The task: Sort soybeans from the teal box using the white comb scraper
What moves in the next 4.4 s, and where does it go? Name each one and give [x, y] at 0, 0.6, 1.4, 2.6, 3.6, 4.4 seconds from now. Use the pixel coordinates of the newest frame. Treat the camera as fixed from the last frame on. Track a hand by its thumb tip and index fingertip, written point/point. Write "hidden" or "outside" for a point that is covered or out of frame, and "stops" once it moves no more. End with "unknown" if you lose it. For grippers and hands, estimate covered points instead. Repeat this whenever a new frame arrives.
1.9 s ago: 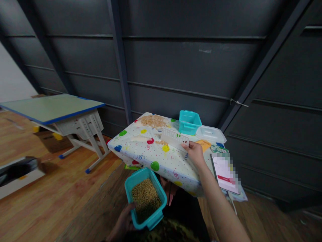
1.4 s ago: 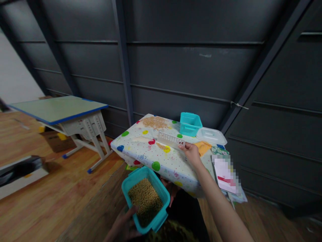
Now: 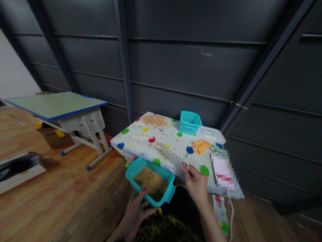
white comb scraper: [175, 157] [175, 153] [168, 160] [177, 148] [168, 144] [164, 154]
left hand: [149, 188]/[147, 187] [147, 187]/[146, 186] [145, 186]/[144, 186] [143, 186]/[142, 186] stops
right hand: [183, 165]/[179, 165] [184, 161]/[180, 159] [179, 170]/[174, 168] [184, 159]/[181, 161] [177, 151]/[174, 155] [171, 164]/[168, 168]

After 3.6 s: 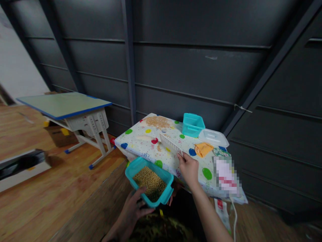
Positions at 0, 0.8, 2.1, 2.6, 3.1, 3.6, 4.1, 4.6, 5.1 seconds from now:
white comb scraper: [171, 146] [167, 156] [175, 142] [169, 141] [168, 145] [166, 149] [163, 159] [169, 146] [168, 148]
right hand: [180, 153]/[177, 157] [174, 166]/[171, 170] [181, 149]/[181, 157] [178, 148]/[179, 155] [175, 151]/[180, 162] [174, 156]/[176, 165] [173, 163]/[174, 171] [177, 151]/[179, 160] [176, 154]/[179, 163]

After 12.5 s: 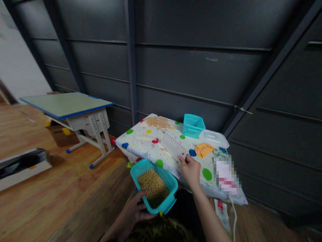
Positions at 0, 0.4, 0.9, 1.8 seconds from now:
teal box of soybeans: [153, 186] [155, 187] [154, 186] [148, 180]
white comb scraper: [173, 146] [170, 146] [170, 155] [166, 151]
left hand: [146, 188]/[147, 189] [149, 189]/[149, 189] [149, 188]/[148, 187] [142, 184]/[142, 185]
right hand: [180, 155]/[178, 158] [173, 154]/[172, 157] [172, 164]/[171, 166] [170, 160]/[168, 164]

